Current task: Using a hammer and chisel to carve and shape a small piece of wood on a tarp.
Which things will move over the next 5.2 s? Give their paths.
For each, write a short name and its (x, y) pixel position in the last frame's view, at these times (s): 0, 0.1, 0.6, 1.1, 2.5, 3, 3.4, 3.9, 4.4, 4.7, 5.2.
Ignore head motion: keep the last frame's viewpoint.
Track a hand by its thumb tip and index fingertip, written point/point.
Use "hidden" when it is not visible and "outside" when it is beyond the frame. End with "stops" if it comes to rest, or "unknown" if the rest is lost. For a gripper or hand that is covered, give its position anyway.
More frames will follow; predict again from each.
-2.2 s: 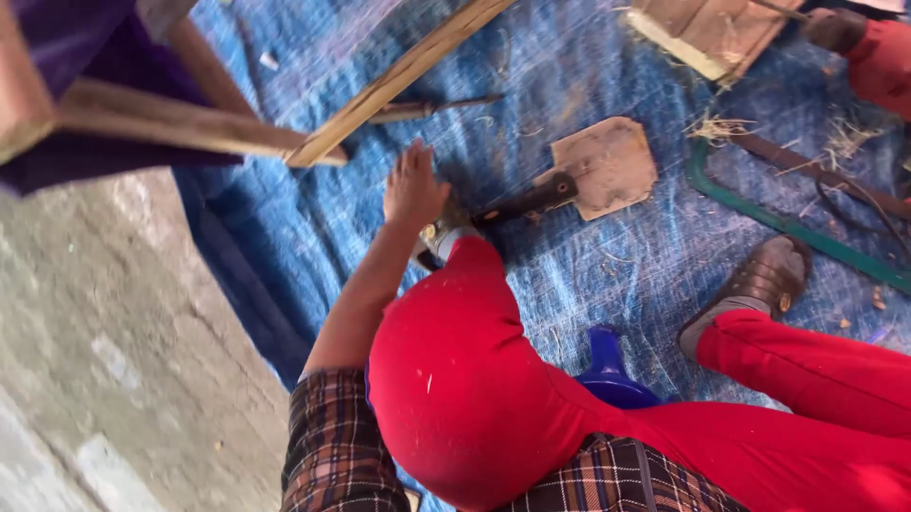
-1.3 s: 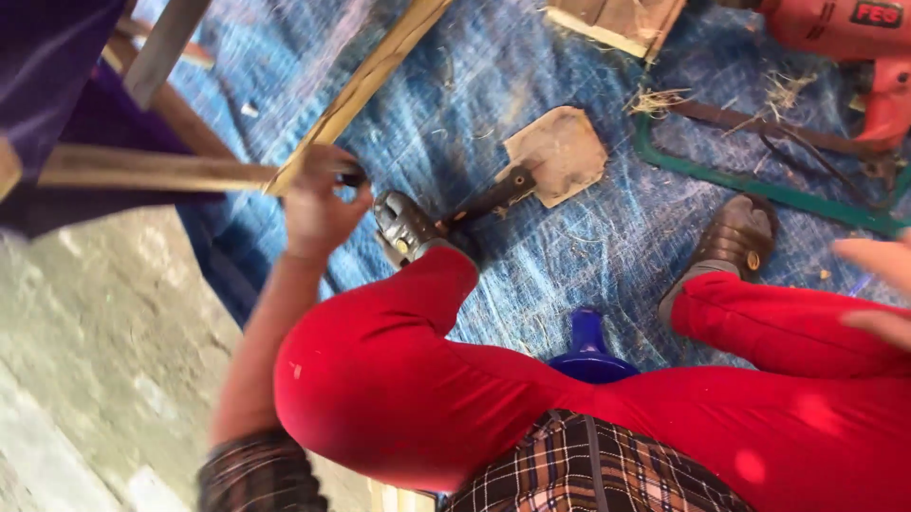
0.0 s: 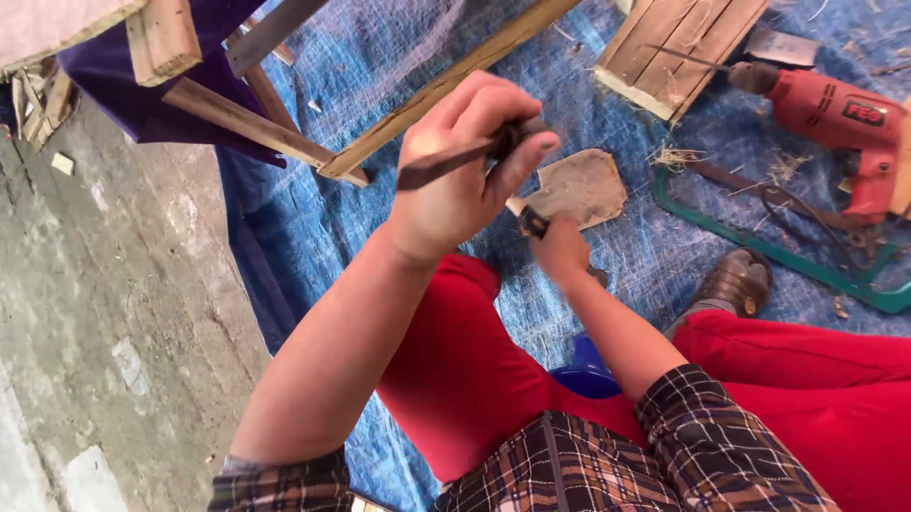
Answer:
dark-handled chisel: (481, 148) (494, 130) (591, 214) (613, 226) (619, 200) (654, 190) (677, 189) (678, 184) (685, 188) (689, 185) (692, 188)
claw hammer: (524, 213) (545, 188) outside (854, 226) (758, 229) (694, 216) (705, 208) (786, 283) (770, 286) (755, 271) (763, 281)
left hand: (549, 135)/(529, 112) (561, 132)/(541, 112) (602, 214)/(601, 185) (608, 223)/(618, 221) (612, 189)/(612, 192) (652, 180)/(654, 178) (662, 213)/(695, 174) (675, 206)/(682, 186) (679, 208)/(686, 194) stops
right hand: (540, 238)/(554, 226) (563, 229)/(577, 224) (902, 160)/outside (877, 176)/(862, 175) (733, 204)/(742, 191) (649, 205)/(667, 184) (684, 199)/(692, 179) (769, 266)/(774, 240) (749, 271)/(753, 250) (736, 270)/(746, 256) (742, 269)/(739, 266)

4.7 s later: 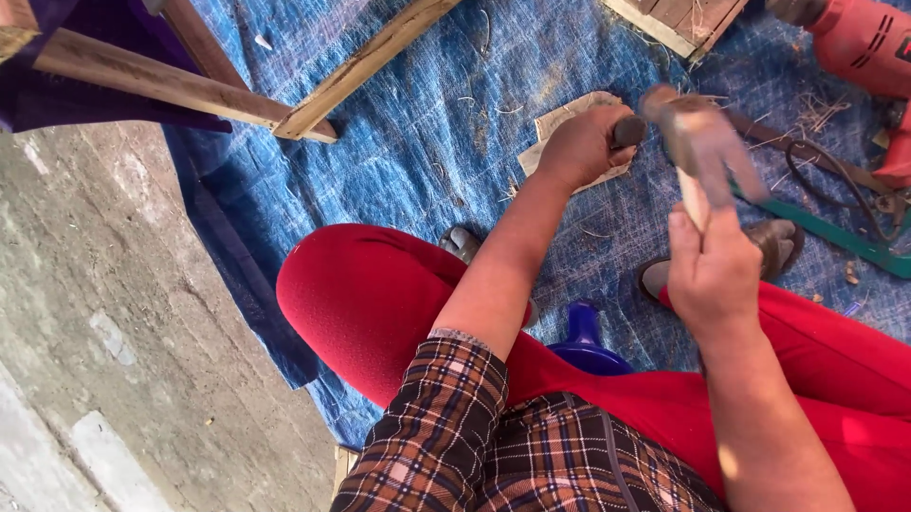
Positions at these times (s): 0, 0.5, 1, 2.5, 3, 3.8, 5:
claw hammer: (700, 220) (711, 230) (720, 246) (688, 233) (699, 209) (726, 247) (694, 218)
right hand: (677, 225)/(688, 206) (684, 222)/(684, 218) (690, 226)/(692, 223) (669, 221)/(687, 229) (677, 207)/(689, 215) (701, 219)/(702, 222) (693, 223)/(690, 220)

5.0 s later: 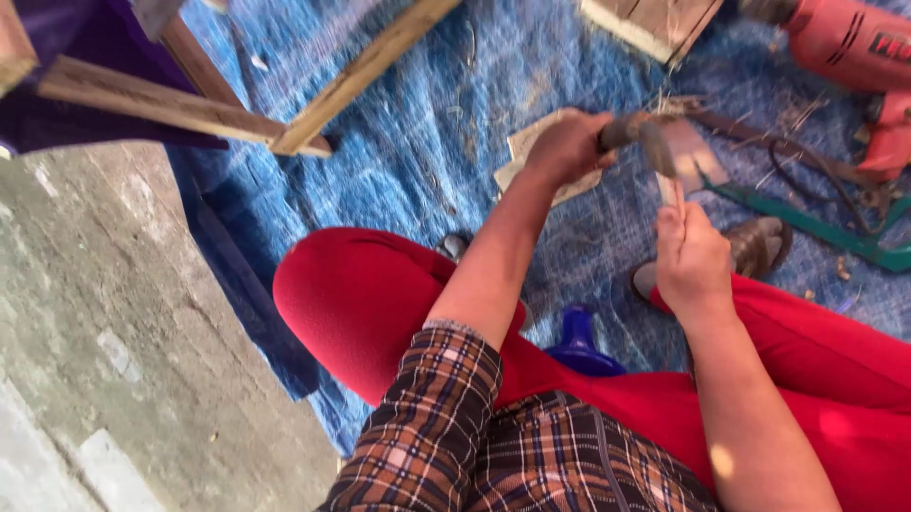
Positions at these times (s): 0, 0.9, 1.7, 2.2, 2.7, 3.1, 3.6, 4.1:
dark-handled chisel: (609, 137) (595, 142) (609, 171) (562, 151) (579, 157) (580, 159) (593, 165) (596, 165)
claw hammer: (675, 210) (655, 208) (661, 246) (636, 262) stops
small paddle-shaped wood piece: (554, 155) (554, 155) (564, 153) (570, 167) stops
left hand: (607, 153)/(614, 142) (599, 150)/(600, 158) (593, 177)/(613, 173) (561, 175)/(588, 156) (580, 176)/(601, 155) (579, 179)/(602, 161) (583, 172)/(613, 163) (582, 171)/(613, 164)
right hand: (674, 215)/(672, 213) (652, 212)/(650, 220) (656, 194)/(641, 214) (629, 209)/(617, 230) stops

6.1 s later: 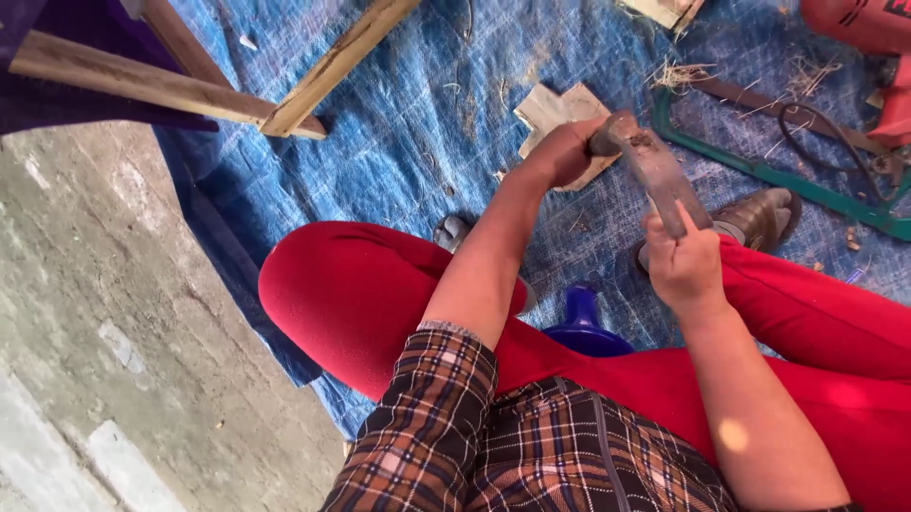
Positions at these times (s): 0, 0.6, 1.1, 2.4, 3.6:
dark-handled chisel: (596, 144) (600, 145) (613, 126) (605, 119) (602, 121)
claw hammer: (669, 230) (680, 227) (698, 205) stops
left hand: (597, 148)/(625, 138) (592, 143)/(623, 136) (600, 148)/(617, 128) stops
right hand: (644, 227)/(654, 220) (670, 213)/(648, 224) (707, 201)/(677, 202) (701, 198)/(675, 212) (693, 199)/(670, 211)

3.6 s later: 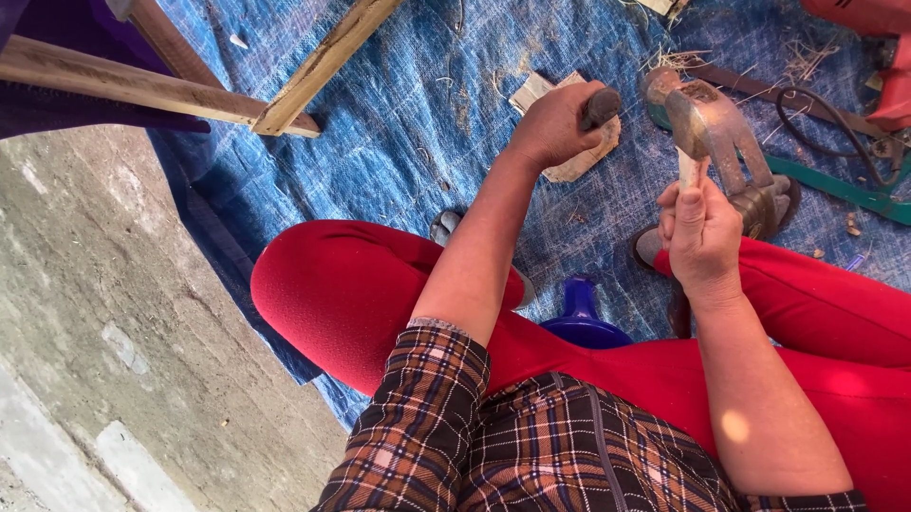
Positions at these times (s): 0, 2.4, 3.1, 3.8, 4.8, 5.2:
dark-handled chisel: (596, 111) (588, 133) (602, 134) (587, 122) (588, 117) (595, 129)
claw hammer: (689, 192) (665, 222) (701, 226) (699, 205) (706, 203) (716, 239)
left hand: (591, 136)/(608, 112) (594, 154)/(607, 134) (595, 160)/(610, 148) (595, 154)/(589, 122) (591, 149)/(601, 113) (596, 157)/(603, 131)
right hand: (689, 187)/(666, 201) (656, 213)/(645, 215) (707, 229)/(667, 198) (704, 212)/(671, 227) (707, 213)/(697, 171) (749, 232)/(684, 227)

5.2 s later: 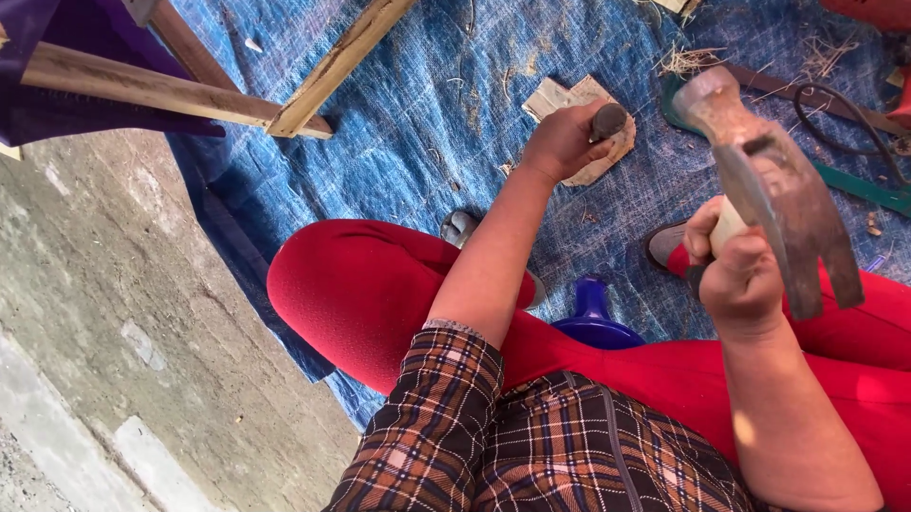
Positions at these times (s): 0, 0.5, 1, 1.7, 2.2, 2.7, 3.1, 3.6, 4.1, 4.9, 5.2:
claw hammer: (727, 230) (716, 227) (733, 227) (684, 206) (682, 209) (673, 218) (674, 209) (675, 223) (679, 200) (691, 189) (693, 190)
left hand: (605, 151)/(612, 126) (597, 156)/(610, 119) (602, 150)/(609, 118) (608, 132)/(620, 124) (611, 117)/(614, 129) (604, 154)/(601, 133) (605, 157)/(599, 143) (604, 161)/(595, 146) (607, 141)/(601, 129) (602, 141)/(605, 116) (605, 140)/(603, 119)
right hand: (760, 223)/(694, 220) (741, 228)/(707, 162) (766, 237)/(700, 236) (672, 215)/(661, 203) (673, 199)/(677, 222) (670, 198)/(651, 162) (657, 203)/(650, 217) (660, 205)/(643, 222) (679, 183)/(657, 223) (702, 189)/(666, 209) (706, 188)/(667, 201)

